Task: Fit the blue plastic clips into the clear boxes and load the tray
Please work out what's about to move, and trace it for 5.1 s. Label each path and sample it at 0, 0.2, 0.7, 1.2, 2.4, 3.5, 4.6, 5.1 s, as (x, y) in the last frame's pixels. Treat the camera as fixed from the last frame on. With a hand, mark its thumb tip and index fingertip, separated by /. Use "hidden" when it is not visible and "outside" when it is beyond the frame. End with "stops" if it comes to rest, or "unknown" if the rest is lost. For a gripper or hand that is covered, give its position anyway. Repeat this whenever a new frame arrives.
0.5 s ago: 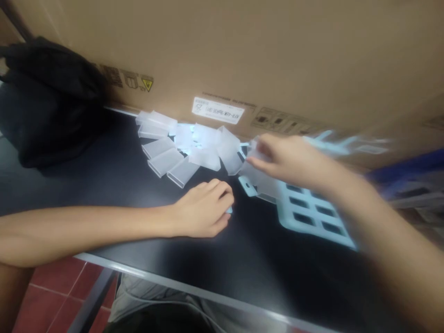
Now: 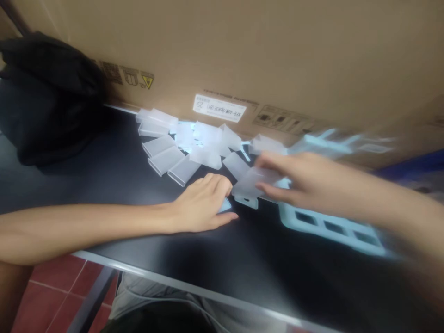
blue slotted plastic cap: (225, 205) (225, 206) (226, 206) (226, 206) (226, 211) (221, 211) (260, 225) (261, 213)
clear plastic box: (250, 183) (250, 186) (251, 192) (244, 201) (243, 204) (236, 205) (247, 225) (246, 215)
blue plastic stick: (246, 152) (246, 152) (246, 152) (246, 152) (246, 152) (246, 152) (244, 146) (255, 132)
left hand: (234, 216)/(226, 199) (233, 213)/(227, 200) (231, 212)/(228, 199) (227, 210)/(227, 199) (230, 214)/(229, 201) (227, 214)/(229, 197) (241, 238)/(259, 228) (236, 221)/(258, 201)

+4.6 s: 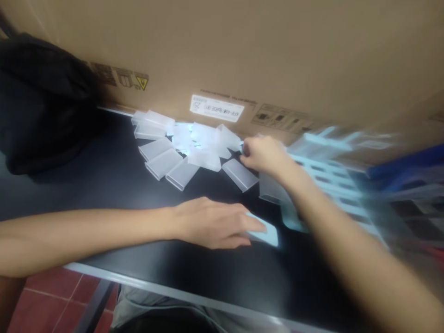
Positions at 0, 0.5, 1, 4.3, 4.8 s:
blue slotted plastic cap: (262, 230) (263, 217) (248, 193) hidden hidden
clear plastic box: (248, 231) (248, 220) (237, 199) hidden hidden
blue plastic stick: (243, 146) (254, 133) hidden hidden hidden
left hand: (243, 244)/(261, 233) (237, 225)/(259, 204) (232, 208)/(238, 180) (221, 217)/(213, 212) (221, 230)/(233, 222)
right hand: (244, 156)/(243, 153) (258, 144)/(255, 140) unknown

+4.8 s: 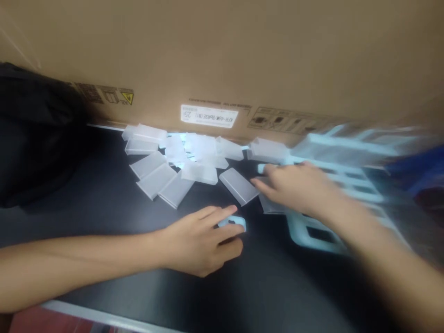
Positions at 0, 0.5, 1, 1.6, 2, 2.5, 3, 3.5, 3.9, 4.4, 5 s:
blue slotted plastic cap: (264, 168) (267, 168) (271, 168) (265, 171) (264, 195) (245, 207) (220, 224) (236, 242) (242, 251) (251, 235) (240, 215)
clear plastic box: (273, 203) (271, 195) (285, 153) (280, 165) (278, 184) (237, 227) (245, 221) (220, 257) (219, 265) (222, 250) (226, 243)
blue plastic stick: hidden hidden hidden hidden hidden (245, 149) (245, 149) (244, 148) (247, 149) (254, 153) (224, 217)
blue slotted plastic cap: (233, 223) (239, 232) (239, 228) (238, 211) (234, 204) (218, 192) stops
left hand: (221, 252)/(234, 242) (223, 245)/(228, 239) (225, 244)/(230, 237) (226, 241)/(242, 219) (229, 243)/(241, 219) (227, 236)/(223, 223) (226, 229)/(223, 212) (229, 251)/(230, 243) (242, 268)/(242, 247) (242, 254)/(246, 222) (238, 243)/(230, 215)
right hand: (255, 178)/(269, 180) (253, 175)/(260, 175) (283, 151)/(306, 148) (279, 174)/(273, 170) (275, 193)/(271, 187) (246, 234)/(238, 231) (250, 228)/(241, 222) (250, 152)/(240, 144) (241, 157)/(233, 140) (282, 147)/(280, 142) (256, 228)/(251, 223)

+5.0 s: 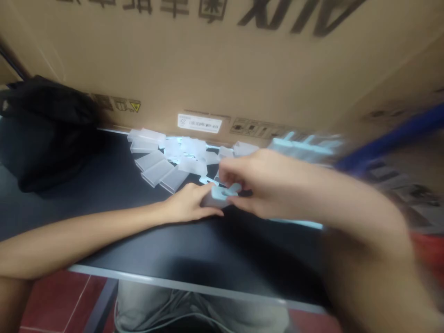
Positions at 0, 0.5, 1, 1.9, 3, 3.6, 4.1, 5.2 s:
blue slotted plastic cap: (225, 191) (215, 188) (188, 179) hidden hidden hidden hidden hidden
clear plastic box: (214, 199) (200, 195) (186, 184) hidden hidden hidden hidden hidden
blue plastic stick: (212, 181) (223, 182) (192, 163) hidden hidden hidden hidden hidden
clear plastic box: hidden hidden hidden (246, 152) (246, 152) (246, 152) (246, 152) (236, 156)
left hand: (224, 216)/(219, 197) (217, 204)/(215, 191) (207, 187)/(209, 177) (225, 226)/(208, 225) (215, 216)/(221, 219) (210, 216)/(220, 222) (223, 231)/(224, 219) (218, 214)/(227, 200)
right hand: (235, 195)/(232, 191) (219, 196)/(215, 191) (174, 186)/(182, 166) (312, 157)/(325, 155) (299, 165)/(331, 159) (302, 166)/(336, 158) unknown

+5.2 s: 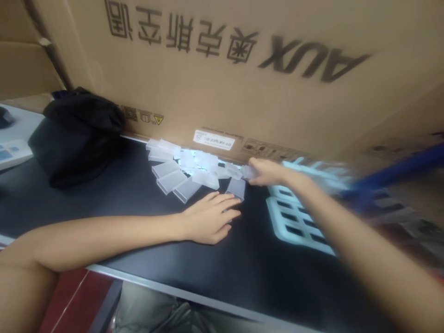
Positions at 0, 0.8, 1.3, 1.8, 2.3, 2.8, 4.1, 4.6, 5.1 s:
blue slotted plastic cap: hidden (228, 220) (221, 196) (219, 192) (222, 195) (223, 199) (236, 218) (234, 219) (230, 217)
clear plastic box: (236, 189) (236, 189) (236, 189) (236, 189) (236, 189) (236, 189) (251, 199) (241, 209) (237, 212)
clear plastic box: (248, 172) (239, 171) (263, 169) (266, 189) (261, 200) (261, 200) hidden hidden hidden
clear plastic box: hidden hidden hidden hidden (231, 163) (239, 160) (288, 195) (268, 211) (280, 203)
left hand: (231, 227)/(239, 214) (235, 228)/(239, 210) (225, 220)/(224, 216) (226, 224)/(229, 219) (226, 221)/(223, 215) (225, 221)/(221, 217) (226, 219)/(226, 210) (228, 220)/(226, 206) (229, 221)/(231, 204)
right hand: (249, 181)/(250, 169) (240, 175)/(242, 167) (265, 179)/(260, 166) (262, 197)/(258, 190) (236, 170)/(233, 163) (242, 169)/(239, 163) (266, 202)/(270, 194) (259, 215)/(253, 206) unknown

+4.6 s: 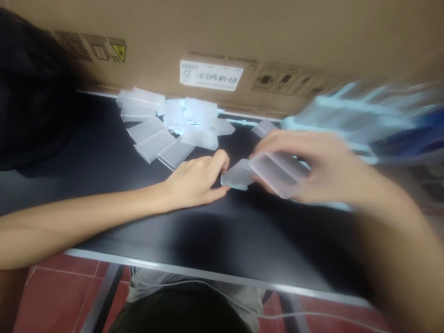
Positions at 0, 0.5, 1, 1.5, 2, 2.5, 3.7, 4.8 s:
blue slotted plastic cap: (233, 183) (228, 183) (220, 175) (248, 200) (250, 209) (254, 214) (250, 173) (283, 132)
clear plastic box: (241, 173) (236, 175) (259, 172) hidden hidden hidden (240, 182) (260, 149)
clear plastic box: (279, 173) (301, 160) (327, 144) (275, 133) (276, 132) (273, 135) hidden (268, 126)
blue plastic stick: (242, 122) (242, 122) (242, 122) (242, 122) (242, 122) (242, 122) (266, 120) (310, 115)
left hand: (224, 186)/(223, 170) (226, 187)/(228, 167) (225, 185)/(223, 165) (241, 213)/(261, 196) (229, 204)/(258, 214) (221, 204)/(251, 212) (233, 192)/(251, 153) (227, 179)/(238, 155)

